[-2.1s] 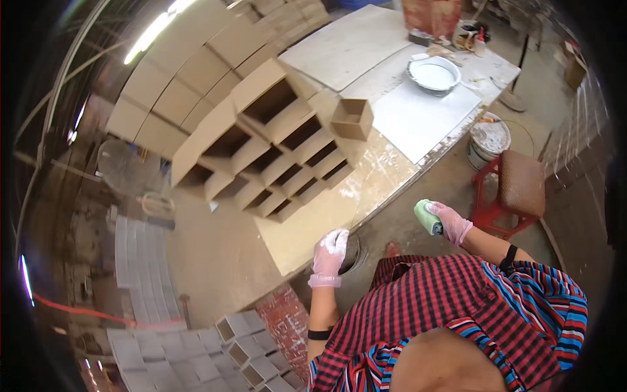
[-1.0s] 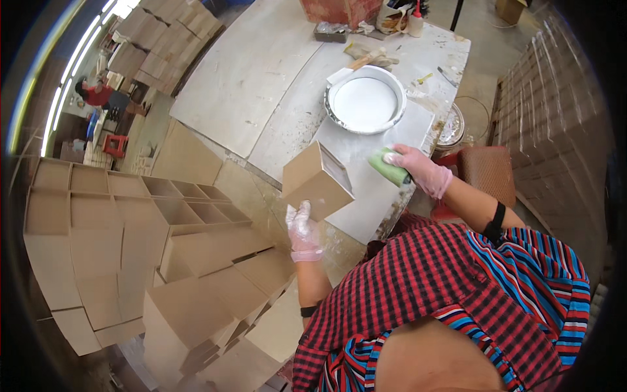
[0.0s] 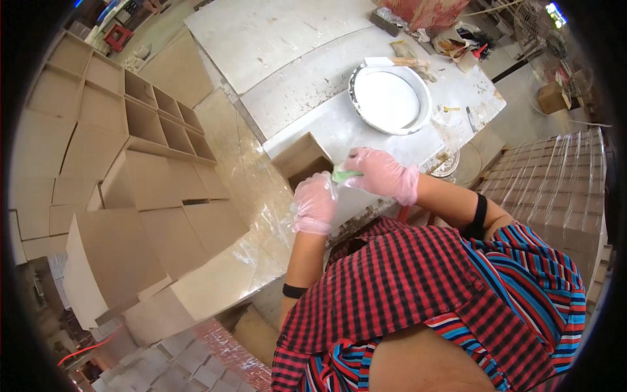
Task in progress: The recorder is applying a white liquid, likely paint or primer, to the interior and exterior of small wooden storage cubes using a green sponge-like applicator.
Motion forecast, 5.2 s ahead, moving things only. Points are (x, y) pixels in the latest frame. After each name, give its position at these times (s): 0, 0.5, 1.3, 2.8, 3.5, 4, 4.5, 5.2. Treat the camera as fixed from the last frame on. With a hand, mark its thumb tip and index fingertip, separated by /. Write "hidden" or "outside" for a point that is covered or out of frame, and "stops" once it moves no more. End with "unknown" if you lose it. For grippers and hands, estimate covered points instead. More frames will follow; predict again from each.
small open wooden cube: (302, 163) (306, 177) (302, 183) (317, 207) (324, 209) (322, 210) (324, 208) (333, 211)
green sponge applicator: (345, 175) (322, 147) (324, 189) (315, 224) (291, 171) (295, 181) (325, 176) (340, 233)
left hand: (333, 181)/(325, 179) (320, 198)/(275, 160) (330, 199)/(284, 156) (331, 217)/(311, 200) (313, 209)/(296, 197) (312, 211)/(296, 199) (310, 209)/(294, 197) (315, 204)/(305, 189)
right hand: (348, 177)/(343, 162) (325, 156)/(323, 144) (343, 198)/(327, 193) (319, 220)/(314, 212) (296, 178)/(287, 173) (308, 182)/(297, 176) (334, 181)/(327, 171) (347, 240)/(340, 233)

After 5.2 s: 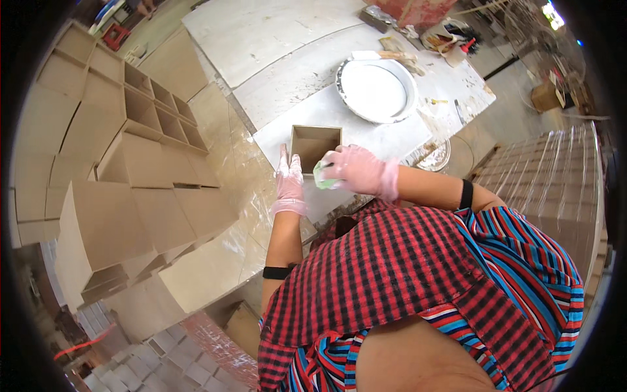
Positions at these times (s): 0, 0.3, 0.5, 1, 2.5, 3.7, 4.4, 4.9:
small open wooden cube: (315, 149) (311, 151) (307, 154) (309, 158) (261, 135) (235, 132) (255, 142) (275, 161)
green sponge applicator: (326, 175) (347, 161) (358, 150) (373, 102) (279, 137) (268, 139) (276, 131) (244, 158)
left hand: (295, 155)/(283, 144) (292, 155)/(282, 145) (288, 159)/(278, 150) (307, 150)/(308, 140) (298, 120)/(287, 95) (203, 140)/(229, 108) (227, 130)/(258, 105) (247, 140)/(265, 118)
right hand: (336, 182)/(326, 176) (356, 175)/(347, 162) (361, 157)/(354, 143) (371, 103)/(371, 93) (294, 146)/(282, 137) (286, 151)/(270, 139) (297, 136)/(277, 127) (269, 157)/(248, 149)

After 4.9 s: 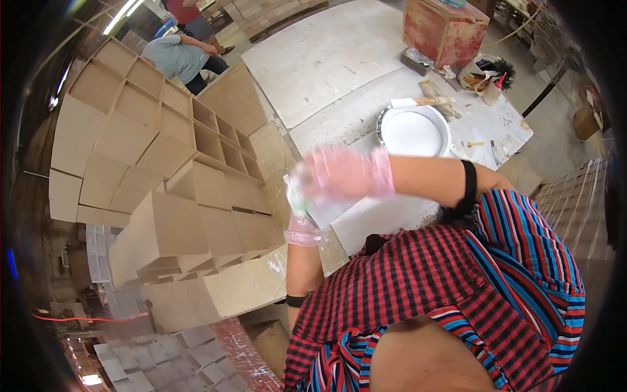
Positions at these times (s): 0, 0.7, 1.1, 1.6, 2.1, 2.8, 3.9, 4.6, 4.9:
small open wooden cube: (322, 196) (318, 193) (335, 195) (320, 197) (323, 187) (313, 188) (296, 173) (306, 176) (321, 182)
green sponge applicator: (299, 195) (319, 203) (307, 176) (324, 202) (341, 151) (367, 132) (320, 181) (339, 184) (321, 161)
left hand: (303, 178)/(318, 163) (320, 189)/(325, 169) (321, 181)/(332, 169) (330, 191)/(330, 175) (301, 182)/(318, 164) (285, 185)/(303, 165) (271, 184)/(290, 163) (278, 176)/(301, 153) (293, 174)/(313, 158)
right hand: (316, 196)/(302, 189) (333, 202)/(320, 198) (328, 179)/(314, 173) (339, 202)/(325, 195) (345, 159)/(335, 148) (362, 135)/(357, 120) (329, 193)/(322, 182) (346, 189)/(336, 182) (331, 172)/(321, 161)

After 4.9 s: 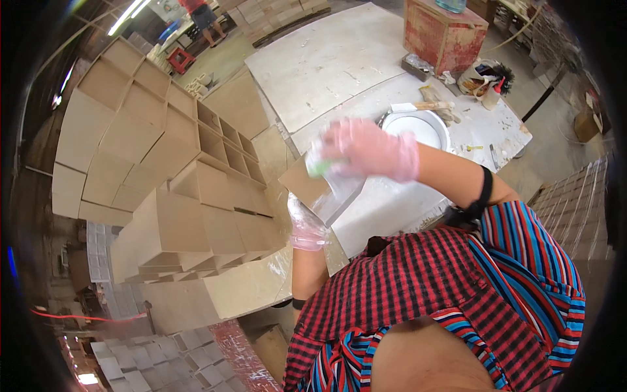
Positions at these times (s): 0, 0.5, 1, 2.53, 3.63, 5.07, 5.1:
small open wooden cube: (321, 183) (325, 187) (329, 191) (318, 188) (336, 195) (328, 196) (329, 196)
green sponge applicator: (321, 161) (322, 217) (327, 140) (344, 203) (295, 145) (295, 164) (297, 159)
right hand: (331, 171)/(321, 161) (325, 213)/(313, 203) (331, 150)/(320, 136) (354, 209)/(338, 205) (308, 169)/(293, 160) (335, 192)/(316, 198) (332, 187)/(313, 193)

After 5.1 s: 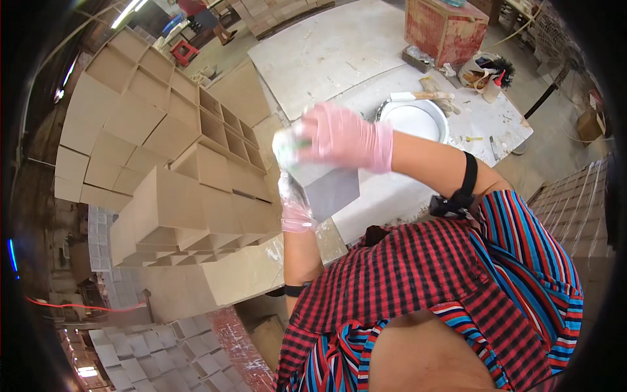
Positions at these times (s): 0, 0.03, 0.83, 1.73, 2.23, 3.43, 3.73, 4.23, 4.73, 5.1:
small open wooden cube: (323, 182) (324, 182) (308, 178) (307, 173) (307, 182) (312, 162) (312, 169) (310, 166) (325, 180) (326, 172)
green sponge applicator: (289, 147) (291, 142) (336, 205) (340, 96) (356, 125) (320, 204) (358, 143) (323, 182) (301, 196) (311, 113)
left hand: (291, 160)/(303, 149) (287, 161)/(300, 149) (281, 168)/(298, 154) (280, 172)/(295, 157) (279, 173)/(294, 153) (275, 162)/(301, 147) (273, 164)/(298, 148) (283, 160)/(310, 145) (301, 171)/(312, 156) (285, 168)/(312, 152)
right hand: (328, 175)/(309, 180) (325, 170)/(306, 174) (350, 205)/(336, 214) (342, 100)/(331, 81) (366, 105)/(343, 109) (346, 203)/(327, 203) (367, 156)/(354, 148) (328, 178)/(315, 169) (303, 187)/(294, 180) (304, 116)/(298, 106)

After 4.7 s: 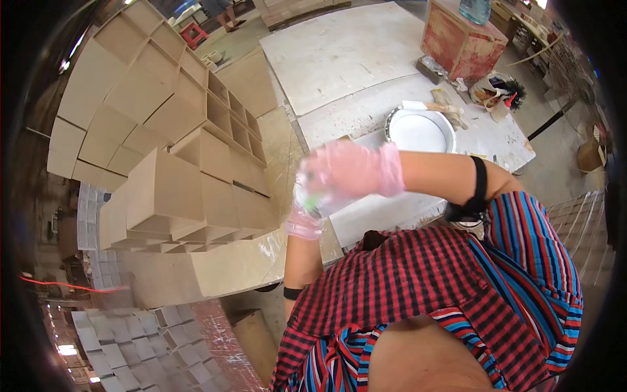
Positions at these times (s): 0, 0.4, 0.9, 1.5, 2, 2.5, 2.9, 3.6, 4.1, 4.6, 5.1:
small open wooden cube: (333, 181) (335, 173) (326, 175) (328, 178) (331, 177) (313, 165) (307, 169) (326, 166) (324, 181) (330, 183) (326, 187)
green sponge applicator: (310, 196) (330, 111) (341, 146) (347, 148) (312, 144) (305, 190) (329, 179) (309, 198) (338, 147) (323, 116) (325, 123)
left hand: (309, 170)/(321, 155) (293, 165)/(323, 151) (281, 160)/(315, 147) (340, 176)/(330, 162) (310, 166)/(324, 155) (345, 174)/(336, 150) (312, 168)/(309, 149) (299, 171)/(322, 159) (356, 170)/(338, 159) (293, 171)/(315, 159) (302, 177)/(317, 164)
right hand: (313, 187)/(304, 179) (323, 114)/(316, 103) (346, 157)/(338, 144) (350, 157)/(342, 147) (315, 147)/(310, 138) (317, 185)/(312, 176) (338, 191)/(332, 183) (321, 211)/(312, 203) (342, 160)/(331, 150) (324, 128)/(319, 117) (330, 140)/(321, 130)

